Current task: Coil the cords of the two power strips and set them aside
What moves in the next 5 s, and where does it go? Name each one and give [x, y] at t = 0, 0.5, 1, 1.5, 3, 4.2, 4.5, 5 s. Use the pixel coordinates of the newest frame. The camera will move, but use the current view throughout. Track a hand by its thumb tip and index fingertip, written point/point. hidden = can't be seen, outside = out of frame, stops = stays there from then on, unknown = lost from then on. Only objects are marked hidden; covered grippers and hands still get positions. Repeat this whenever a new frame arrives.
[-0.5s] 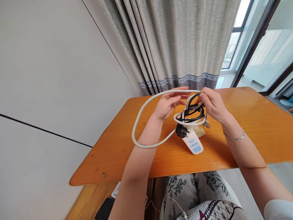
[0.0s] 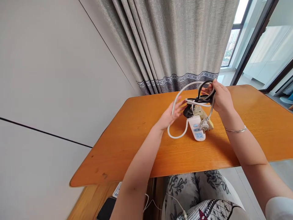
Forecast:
white power strip with blue sockets and white cord: [197, 128] [193, 129] [187, 127] [173, 128] [123, 130] stops
yellowed power strip with black cord: [205, 119] [203, 126] [197, 129] [181, 129] hidden [113, 131] stops
left hand: [179, 115]/[182, 97] [188, 124]/[193, 114] [183, 112]/[189, 116] [178, 117]/[176, 117] [122, 111]/[118, 113] [184, 121]/[186, 117] stops
right hand: [213, 74]/[211, 87] [217, 82]/[210, 90] [199, 93]/[197, 95] unknown

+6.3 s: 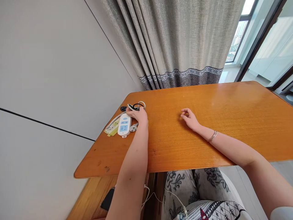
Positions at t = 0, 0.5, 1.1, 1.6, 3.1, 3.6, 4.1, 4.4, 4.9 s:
white power strip with blue sockets and white cord: [125, 125] [134, 122] [168, 116] [166, 115] [162, 117] [161, 116] [165, 116] [165, 118] [160, 118]
yellowed power strip with black cord: [113, 126] [125, 119] [164, 108] stops
left hand: [140, 106]/[129, 107] [151, 103]/[152, 102] [183, 112]/[185, 106] [185, 115]/[182, 106] [185, 114]/[181, 109] [184, 110]/[183, 112] [186, 118]/[186, 117] [188, 119]/[193, 117] [188, 116]/[185, 108]
right hand: [181, 115]/[181, 112] [182, 114]/[181, 107] [187, 110]/[190, 96] [191, 108]/[188, 98] [187, 107]/[188, 103] [188, 106]/[188, 100] [192, 102]/[193, 100] [190, 99]/[191, 96] [185, 108]/[180, 98]

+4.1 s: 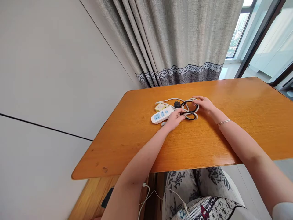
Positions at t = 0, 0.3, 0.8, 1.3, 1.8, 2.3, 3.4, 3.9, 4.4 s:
white power strip with blue sockets and white cord: [162, 116] [162, 117] [156, 119] [155, 122] [155, 122] [152, 119] [143, 116] [140, 118] [142, 115]
yellowed power strip with black cord: [162, 108] [162, 108] [162, 108] [165, 111] [165, 111] [169, 108] stops
left hand: [185, 116]/[185, 116] [187, 117]/[192, 115] [187, 114]/[183, 106] [189, 121]/[190, 125] [189, 119]/[187, 122] [173, 112]/[172, 105] [163, 108]/[165, 102] [158, 104]/[159, 103] [160, 108]/[165, 105]
right hand: [190, 100]/[192, 97] [189, 97]/[190, 93] [183, 107]/[179, 96] [184, 111]/[181, 92] [191, 99]/[194, 99] unknown

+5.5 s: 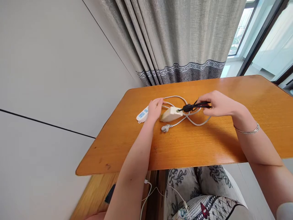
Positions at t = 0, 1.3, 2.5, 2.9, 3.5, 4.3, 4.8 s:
yellowed power strip with black cord: [171, 114] [157, 102] [128, 94] [141, 96] [168, 113] [176, 120] [178, 114]
left hand: [162, 97]/[167, 104] [133, 58]/[151, 70] [93, 81]/[108, 80] [110, 67]/[125, 67] [170, 87]/[165, 91] [171, 74]/[174, 81] [183, 79]/[185, 84]
right hand: [203, 111]/[201, 111] [202, 97]/[202, 92] [250, 70]/[252, 72] [249, 72]/[243, 70] [239, 64]/[233, 63] [198, 104]/[197, 105] [191, 110]/[189, 109]

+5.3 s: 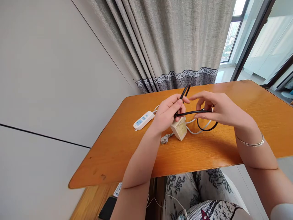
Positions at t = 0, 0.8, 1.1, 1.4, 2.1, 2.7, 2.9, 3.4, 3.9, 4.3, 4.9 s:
yellowed power strip with black cord: [179, 128] [179, 133] [177, 134] [180, 133] [172, 125] [177, 128] [178, 131] [181, 133] stops
left hand: [188, 99]/[187, 105] [187, 96]/[185, 109] [186, 92]/[181, 108] [149, 79]/[152, 98] [123, 72]/[137, 96] [151, 77]/[161, 103] [172, 90]/[172, 111] [175, 89]/[171, 112] [176, 89]/[181, 107] [173, 85]/[182, 100] [177, 87]/[181, 104]
right hand: [192, 117]/[187, 102] [194, 94]/[192, 96] [194, 94]/[194, 101] [192, 98]/[183, 101] [196, 100]/[191, 97] [185, 127]/[187, 126] [184, 124]/[182, 122] [195, 101]/[186, 87] [193, 100]/[187, 96] [191, 98]/[190, 92] [191, 110]/[184, 107]

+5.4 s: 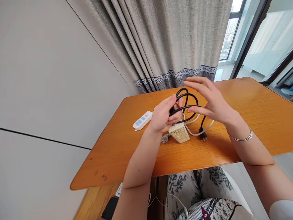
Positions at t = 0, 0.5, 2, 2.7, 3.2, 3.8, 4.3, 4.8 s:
yellowed power strip with black cord: [179, 133] [180, 133] [183, 132] [184, 133] [185, 133] [176, 129] [177, 118] hidden
left hand: [177, 89]/[178, 106] [186, 93]/[183, 103] [173, 89]/[174, 102] [169, 88]/[171, 102] [171, 87]/[172, 103] [144, 81]/[152, 97] [165, 89]/[169, 100] [177, 97]/[175, 108]
right hand: [184, 113]/[179, 86] [186, 105]/[192, 106] [198, 88]/[193, 96] [193, 101]/[188, 99] [194, 83]/[186, 94] [183, 103]/[179, 98] [180, 99]/[185, 112] [175, 107]/[178, 108]

